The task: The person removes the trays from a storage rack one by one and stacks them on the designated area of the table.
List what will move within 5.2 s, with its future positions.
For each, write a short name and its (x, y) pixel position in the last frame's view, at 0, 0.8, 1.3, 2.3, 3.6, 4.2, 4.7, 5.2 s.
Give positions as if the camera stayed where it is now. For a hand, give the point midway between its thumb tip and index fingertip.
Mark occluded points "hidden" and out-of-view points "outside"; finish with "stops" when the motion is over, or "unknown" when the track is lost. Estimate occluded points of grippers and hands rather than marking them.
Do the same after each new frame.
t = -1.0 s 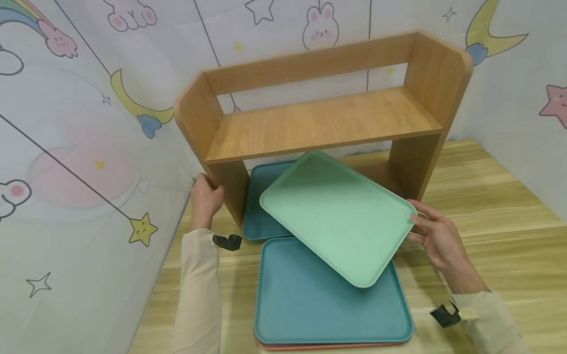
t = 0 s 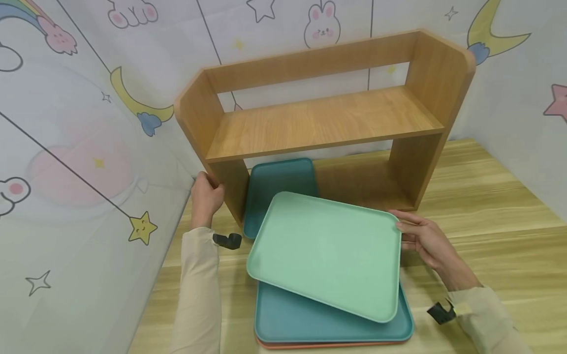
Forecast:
mint green tray: (327, 253) (329, 277) (330, 282) (332, 282) stops
right hand: (384, 217) (373, 226) (371, 229) (369, 227) (369, 229) (368, 230) (363, 209) (343, 205)

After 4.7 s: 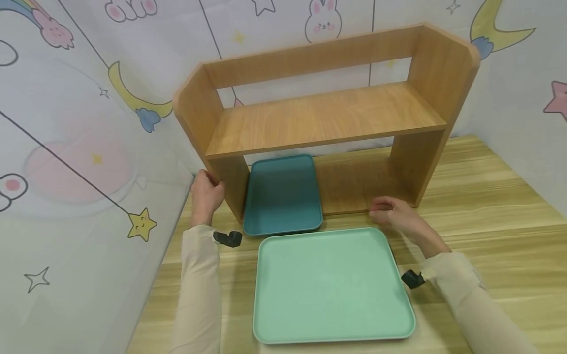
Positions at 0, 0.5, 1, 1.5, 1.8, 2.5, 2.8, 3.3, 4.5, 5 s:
teal blue tray: (283, 193) (283, 193) (283, 193) (283, 193) (283, 193) (284, 191) (285, 191) (288, 191) (297, 189) (300, 193)
right hand: (364, 206) (343, 202) (327, 203) (318, 207) (317, 209) (316, 205) (318, 204) (322, 202) (336, 198) (343, 199)

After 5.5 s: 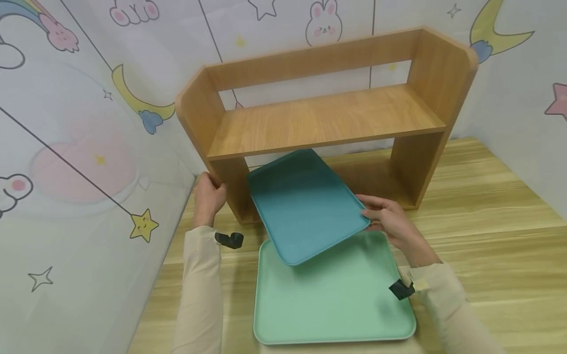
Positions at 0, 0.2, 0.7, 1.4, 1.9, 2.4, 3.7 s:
teal blue tray: (306, 203) (305, 211) (306, 231) (312, 252) (318, 265) (324, 275) hidden
right hand: (353, 203) (355, 204) (357, 207) (358, 214) (358, 218) (358, 220) unknown

